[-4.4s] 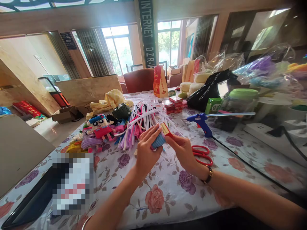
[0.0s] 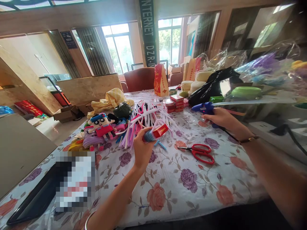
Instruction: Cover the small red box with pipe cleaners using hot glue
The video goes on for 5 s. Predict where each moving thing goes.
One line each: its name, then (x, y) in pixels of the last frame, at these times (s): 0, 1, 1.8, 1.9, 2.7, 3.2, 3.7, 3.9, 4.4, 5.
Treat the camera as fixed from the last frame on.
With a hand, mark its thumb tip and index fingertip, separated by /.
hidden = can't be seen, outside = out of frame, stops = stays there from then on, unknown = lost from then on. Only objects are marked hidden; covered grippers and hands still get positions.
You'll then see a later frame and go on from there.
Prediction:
small red box wrapped in pipe cleaners: (156, 133) (161, 140) (162, 143) (162, 143) (163, 145) (163, 145) (163, 145) (163, 144) stops
blue hot glue gun: (206, 109) (208, 118) (198, 126) (197, 127) (195, 129) (194, 129) (194, 128) (194, 128) (195, 127) (196, 126)
left hand: (157, 138)/(154, 128) (157, 141)/(157, 131) (159, 141)/(158, 133) (160, 141)/(159, 134) (160, 141)/(160, 135) (162, 142)/(161, 135) (161, 142)/(160, 135) (161, 142)/(159, 135) (158, 142)/(158, 135) (155, 143)/(156, 134)
right hand: (203, 117)/(206, 120) (194, 128)/(198, 122) (192, 135)/(201, 134) (191, 135)/(201, 134) (188, 137)/(194, 135) (188, 136)/(195, 135) (189, 136)/(196, 134) (189, 135)/(195, 135) (189, 135)/(199, 134) (189, 133)/(199, 133)

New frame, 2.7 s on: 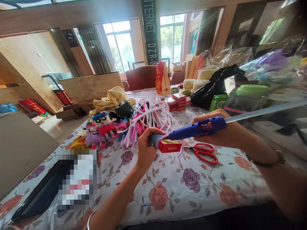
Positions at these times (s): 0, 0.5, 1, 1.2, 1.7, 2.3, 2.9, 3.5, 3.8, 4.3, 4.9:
small red box wrapped in pipe cleaners: (166, 144) (166, 144) (166, 144) (165, 143) (165, 143) (164, 142) (163, 142) (162, 141) (162, 140) (162, 139) (161, 138)
blue hot glue gun: (200, 128) (199, 128) (199, 127) (199, 126) (200, 126) (201, 124) (202, 123) (201, 123) (202, 122) (199, 123) (198, 122)
left hand: (163, 140)/(163, 133) (164, 140)/(163, 134) (163, 141)/(163, 134) (163, 141)/(162, 133) (161, 141)/(161, 133) (157, 142)/(158, 133) (156, 141)/(158, 133) (157, 139)/(157, 133) (155, 141)/(157, 133) (154, 143)/(156, 133) (152, 144)/(156, 132)
right hand: (192, 136)/(198, 134) (191, 135)/(199, 134) (192, 135)/(200, 133) (192, 134)/(199, 134) (193, 134)/(203, 133) (193, 132)/(203, 132) (195, 131)/(204, 131) (195, 131)/(204, 130) (194, 131)/(201, 128) stops

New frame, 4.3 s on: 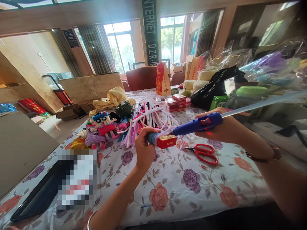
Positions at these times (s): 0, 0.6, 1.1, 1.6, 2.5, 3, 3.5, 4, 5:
small red box wrapped in pipe cleaners: (162, 140) (161, 138) (163, 139) (162, 140) (157, 145) (158, 146) (157, 146) (156, 145) (155, 144)
left hand: (155, 143)/(157, 133) (153, 145)/(156, 132) (155, 144)/(157, 132) (155, 141)/(157, 132) (154, 134)/(154, 132) stops
right hand: (193, 131)/(201, 130) (193, 130)/(201, 129) (193, 130)/(200, 128) (195, 132)/(201, 129) (194, 135)/(204, 134) (192, 136)/(199, 134) (192, 138)/(196, 136) (194, 137)/(201, 135) (196, 137)/(204, 135)

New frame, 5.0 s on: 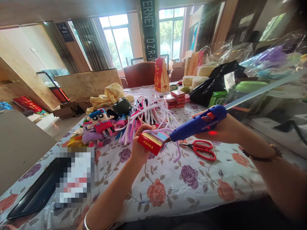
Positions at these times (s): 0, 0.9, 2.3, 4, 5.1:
small red box wrapped in pipe cleaners: (152, 141) (151, 140) (148, 131) (159, 130) (164, 133)
blue hot glue gun: (201, 122) (201, 123) (209, 97) hidden (208, 116)
left hand: (150, 132)/(150, 130) (149, 131)/(150, 128) (147, 138)/(145, 127) (150, 135)/(156, 128) (162, 141)/(169, 138)
right hand: (193, 134)/(202, 131) (193, 135)/(202, 132) (194, 107)/(198, 108) unknown

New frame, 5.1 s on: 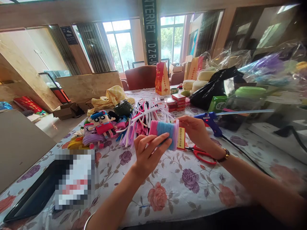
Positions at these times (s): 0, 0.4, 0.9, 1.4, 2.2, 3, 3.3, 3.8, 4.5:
left hand: (164, 143)/(171, 141) (166, 144)/(172, 143) (166, 144)/(173, 143) (163, 144)/(170, 140) (161, 138)/(169, 132) (157, 138)/(165, 126) (156, 139)/(163, 125) (157, 138)/(163, 123) (166, 138)/(169, 123)
right hand: (176, 123)/(175, 124) (178, 125)/(177, 125) (177, 129)/(174, 126) (174, 134)/(172, 134) (171, 135)/(172, 135) (167, 137)/(166, 133) (167, 137)/(163, 133) (167, 136)/(160, 132) (167, 140)/(168, 126)

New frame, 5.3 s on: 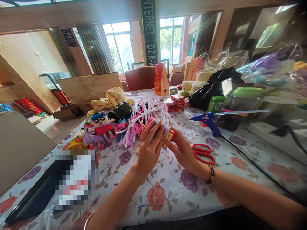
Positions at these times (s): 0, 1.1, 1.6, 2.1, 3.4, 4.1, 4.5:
small red box wrapped in pipe cleaners: (161, 133) (162, 133) (162, 134) (162, 133) (161, 139) (160, 134) (162, 134)
left hand: (162, 139)/(167, 125) (169, 143)/(170, 125) (168, 142)/(171, 127) (165, 141)/(169, 126) (162, 138)/(162, 123) (166, 141)/(168, 127) (165, 142)/(166, 129)
right hand: (165, 143)/(166, 127) (170, 137)/(168, 129) (169, 138)/(167, 131) (169, 138)/(166, 132) (163, 147)/(162, 132) (168, 137)/(164, 130) (168, 137)/(165, 131)

